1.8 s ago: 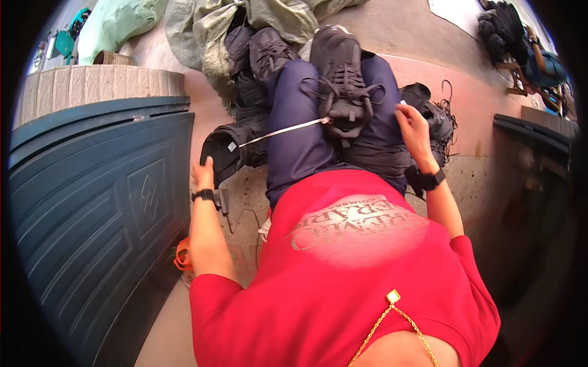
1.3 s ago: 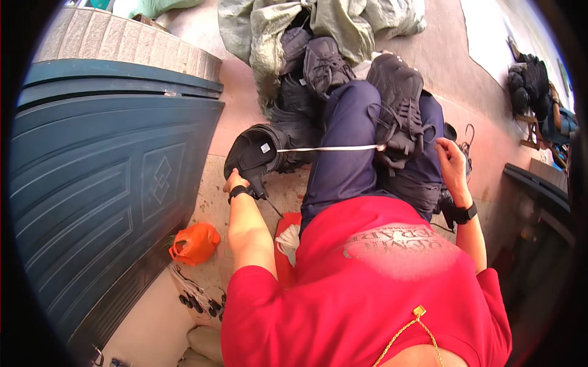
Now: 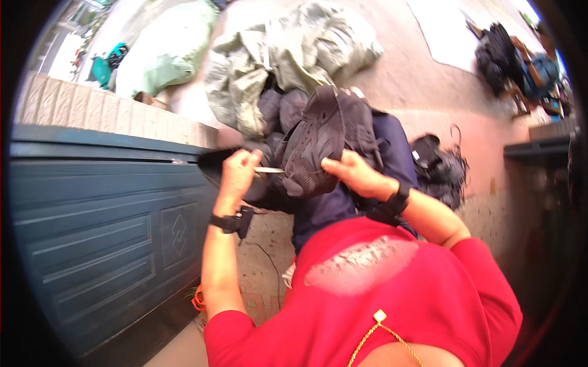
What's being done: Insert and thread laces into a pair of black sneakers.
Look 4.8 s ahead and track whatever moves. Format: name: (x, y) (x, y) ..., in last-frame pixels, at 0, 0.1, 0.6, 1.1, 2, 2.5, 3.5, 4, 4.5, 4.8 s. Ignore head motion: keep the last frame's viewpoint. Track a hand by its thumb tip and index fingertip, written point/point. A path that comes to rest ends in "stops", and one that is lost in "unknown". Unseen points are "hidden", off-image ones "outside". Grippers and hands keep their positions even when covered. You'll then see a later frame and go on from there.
black sneaker upper: (246, 179) (228, 160) (265, 181) (274, 177) (274, 177) (258, 163) (259, 126) (268, 131) stops
black sneaker upper: (317, 142) (339, 151) (357, 146) (359, 141) (350, 142) stops
black shoelace: hidden hidden hidden hidden hidden hidden hidden (409, 191) (372, 160) (353, 132)
left hand: (256, 152)/(252, 166) (264, 153)/(257, 163) (321, 184)/(317, 173) (345, 170)/(328, 159) (331, 172)/(325, 154) (230, 154)/(220, 151) (241, 112)/(229, 118) (246, 115)/(245, 116) (343, 143)/(343, 139) (345, 140)/(344, 132)
right hand: (324, 163)/(312, 157) (357, 159)/(341, 153) (383, 151)/(377, 149) (358, 176)/(372, 148) (368, 165)/(366, 148) (350, 162)/(351, 153) (368, 105)/(364, 103) (416, 196)/(414, 191) (389, 173)/(386, 165) (363, 136)/(361, 129)

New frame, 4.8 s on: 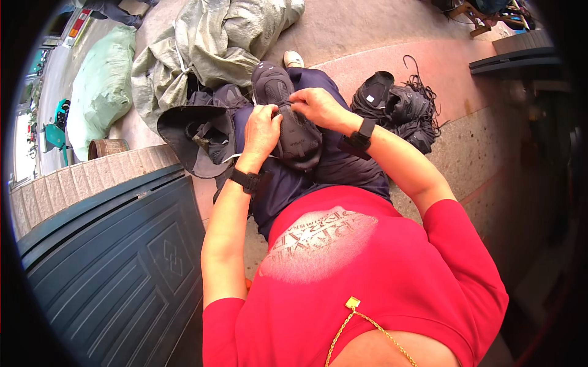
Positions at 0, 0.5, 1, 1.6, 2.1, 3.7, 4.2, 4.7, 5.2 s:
black shoelace: (283, 106) (282, 108) (282, 108) (282, 109) (283, 109) (268, 107) (311, 113) (296, 104) (294, 113)
left hand: (278, 117)/(274, 108) (280, 117)/(274, 108) (280, 118)/(275, 108) (280, 118)/(275, 109) (279, 117)/(276, 109) (100, 147)/(100, 152) unknown
right hand: (294, 107)/(292, 98) (294, 107)/(296, 106) (291, 108)/(294, 109) (291, 107)/(291, 108) (290, 111)/(288, 108) (310, 119)/(301, 103) (511, 84)/(502, 70) (481, 41)/(469, 34) (304, 114)/(301, 114)

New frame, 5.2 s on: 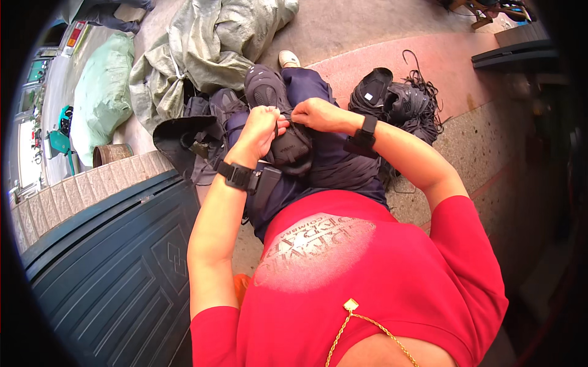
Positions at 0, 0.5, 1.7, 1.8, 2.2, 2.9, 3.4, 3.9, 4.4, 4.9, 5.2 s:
black sneaker upper: (280, 121) (284, 121) (282, 122) (280, 124) (269, 125) (261, 129) (265, 130) (254, 111) (255, 115) (255, 114) (244, 133)
black shoelace: (286, 117) (281, 108) (278, 112) (276, 114) (273, 114) (263, 113) (268, 110) (267, 117) (262, 119) (284, 129) (300, 103)
left hand: (279, 108)/(281, 112) (277, 110)/(278, 109) (277, 123)/(271, 124) (276, 122)/(267, 123) (260, 129)/(258, 121) (258, 118)/(256, 118) (263, 117)/(262, 116) (265, 124)/(263, 117) (265, 121)/(267, 113) (280, 139)/(280, 123) (298, 107)/(297, 102)
right hand: (295, 118)/(294, 118) (289, 104)/(293, 105) (289, 118)/(287, 112) (285, 117)/(283, 112) (292, 110)/(291, 110) (270, 116)/(275, 108) (272, 107)/(279, 107) (275, 122)/(279, 120) (271, 124)/(274, 123) (291, 138)/(298, 132) (303, 95)/(303, 105)

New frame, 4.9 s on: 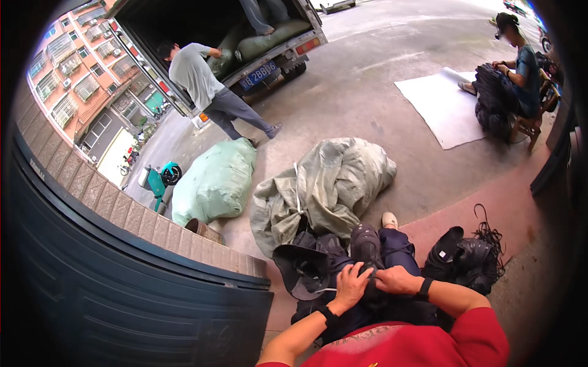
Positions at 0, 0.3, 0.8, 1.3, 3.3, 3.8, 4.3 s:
black sneaker upper: (367, 257) (368, 263) (368, 263) (368, 263) (373, 274) (373, 269) (371, 267)
black shoelace: (372, 273) (388, 256) (368, 248) (367, 255) (381, 220) (384, 240) (387, 267)
left hand: (367, 281)/(371, 269) (387, 259)/(387, 255) (366, 251)/(367, 251) (366, 259)/(369, 259) (385, 249)/(382, 249) (361, 247)/(361, 245) (358, 262)/(358, 262)
right hand: (376, 281)/(381, 277) (391, 250)/(390, 258) (371, 245)/(365, 244) (369, 256)/(366, 253) unknown

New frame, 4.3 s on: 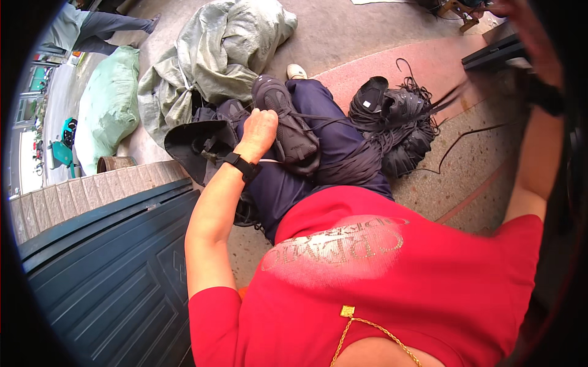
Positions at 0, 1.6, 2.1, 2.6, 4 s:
black shoelace: (308, 117) (288, 113) (284, 118) stops
left hand: (269, 122)/(269, 122) (265, 89)/(266, 85) (65, 181)/(65, 185) (180, 133)/(182, 136) (273, 127)/(266, 126)
right hand: outside (477, 37)/(470, 31) (520, 21)/(514, 16) (316, 128)/(316, 128) (297, 121)/(305, 116)

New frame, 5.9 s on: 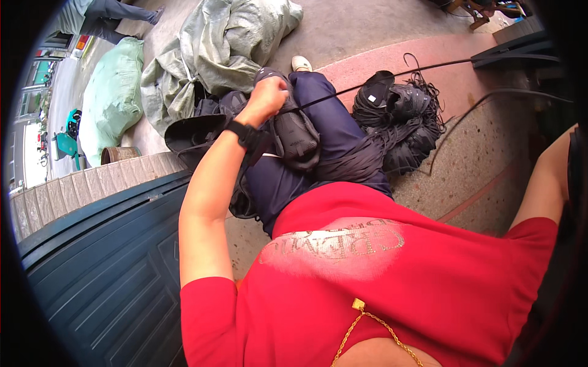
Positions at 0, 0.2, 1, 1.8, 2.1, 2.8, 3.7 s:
black sneaker upper: (290, 124) (278, 126) (279, 117) stops
black shoelace: hidden (274, 116) (269, 118) (282, 108) (280, 117) stops
left hand: (288, 94)/(282, 88) (264, 110)/(263, 100) (265, 121)/(264, 116) (198, 66)/(209, 76) (79, 172)/(79, 181) (268, 129)/(273, 129) (263, 130)/(261, 132)

